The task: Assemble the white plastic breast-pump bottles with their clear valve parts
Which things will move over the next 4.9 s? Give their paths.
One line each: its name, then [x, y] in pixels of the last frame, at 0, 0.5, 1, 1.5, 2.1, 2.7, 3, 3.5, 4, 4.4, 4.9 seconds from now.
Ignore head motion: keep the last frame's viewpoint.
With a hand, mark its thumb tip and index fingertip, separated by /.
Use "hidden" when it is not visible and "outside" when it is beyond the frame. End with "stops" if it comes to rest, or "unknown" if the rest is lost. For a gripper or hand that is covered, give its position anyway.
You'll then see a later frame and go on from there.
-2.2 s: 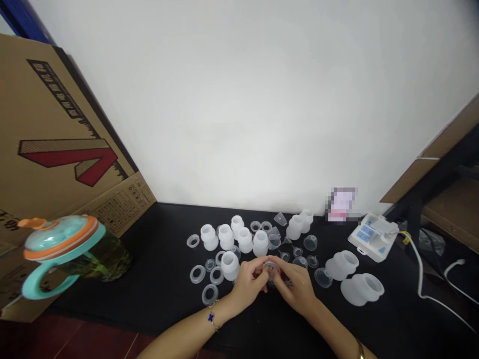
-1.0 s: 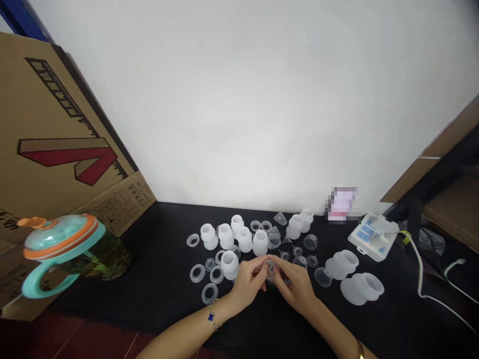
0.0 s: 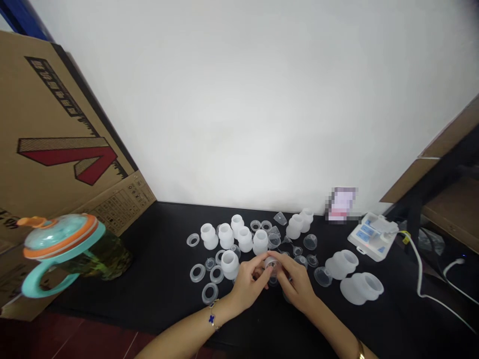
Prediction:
left hand: [272, 266]/[274, 254] [272, 264]/[275, 253] [273, 264]/[276, 255] [272, 264]/[274, 253] [272, 264]/[274, 253] [272, 264]/[274, 255] [272, 266]/[273, 255] [272, 269]/[268, 253] [271, 267]/[269, 260] [272, 266]/[275, 273] [269, 264]/[269, 281]

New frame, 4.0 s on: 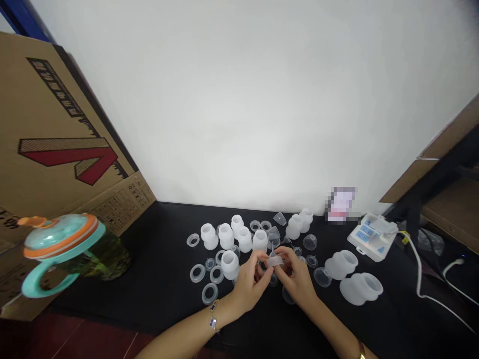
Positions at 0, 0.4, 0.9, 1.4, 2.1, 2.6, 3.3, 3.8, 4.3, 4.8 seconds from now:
left hand: [271, 267]/[269, 261] [271, 266]/[274, 274] [269, 264]/[268, 281] [268, 268]/[268, 282] [268, 270]/[267, 283] [270, 265]/[269, 283] [266, 270]/[261, 284] [269, 267]/[264, 284] [269, 273]/[260, 282] [268, 273]/[258, 283]
right hand: [275, 262]/[274, 253] [274, 265]/[271, 255] [273, 269]/[267, 254] [273, 270]/[266, 254] [272, 269]/[264, 257] stops

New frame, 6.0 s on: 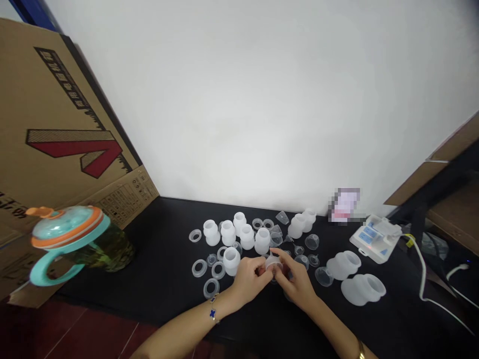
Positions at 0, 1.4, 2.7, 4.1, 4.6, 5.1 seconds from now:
left hand: [271, 267]/[260, 278] [273, 263]/[269, 256] [272, 266]/[268, 260] stops

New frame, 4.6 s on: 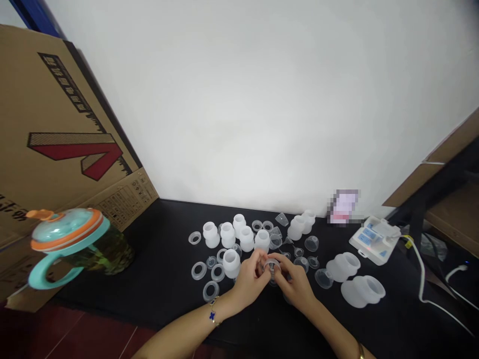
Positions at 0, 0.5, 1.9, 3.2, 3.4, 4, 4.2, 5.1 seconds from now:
right hand: [274, 267]/[266, 258] [274, 266]/[267, 258] [274, 268]/[266, 258] [276, 265]/[266, 256] [274, 266]/[265, 256] [276, 271]/[265, 255] [274, 272]/[266, 253] [268, 275]/[264, 253]

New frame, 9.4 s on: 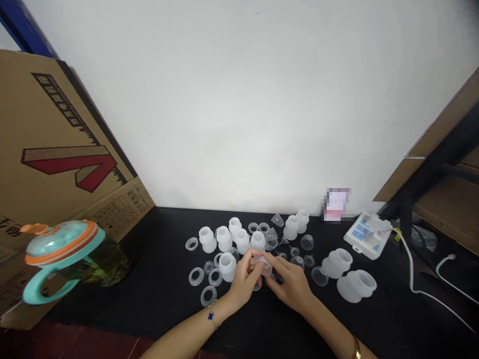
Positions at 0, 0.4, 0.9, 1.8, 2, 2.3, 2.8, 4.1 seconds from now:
left hand: [264, 260]/[262, 260] [261, 261]/[262, 258] [259, 257]/[263, 254] [275, 275]/[267, 254] [274, 273]/[267, 252] [272, 269]/[266, 249] [273, 276]/[267, 249] [273, 270]/[270, 253]
right hand: [268, 271]/[262, 252] [270, 269]/[261, 252] [269, 264]/[261, 250] [270, 262]/[268, 261] [270, 262]/[269, 260] [266, 266]/[265, 254] [269, 264]/[266, 259] [269, 263]/[265, 253]

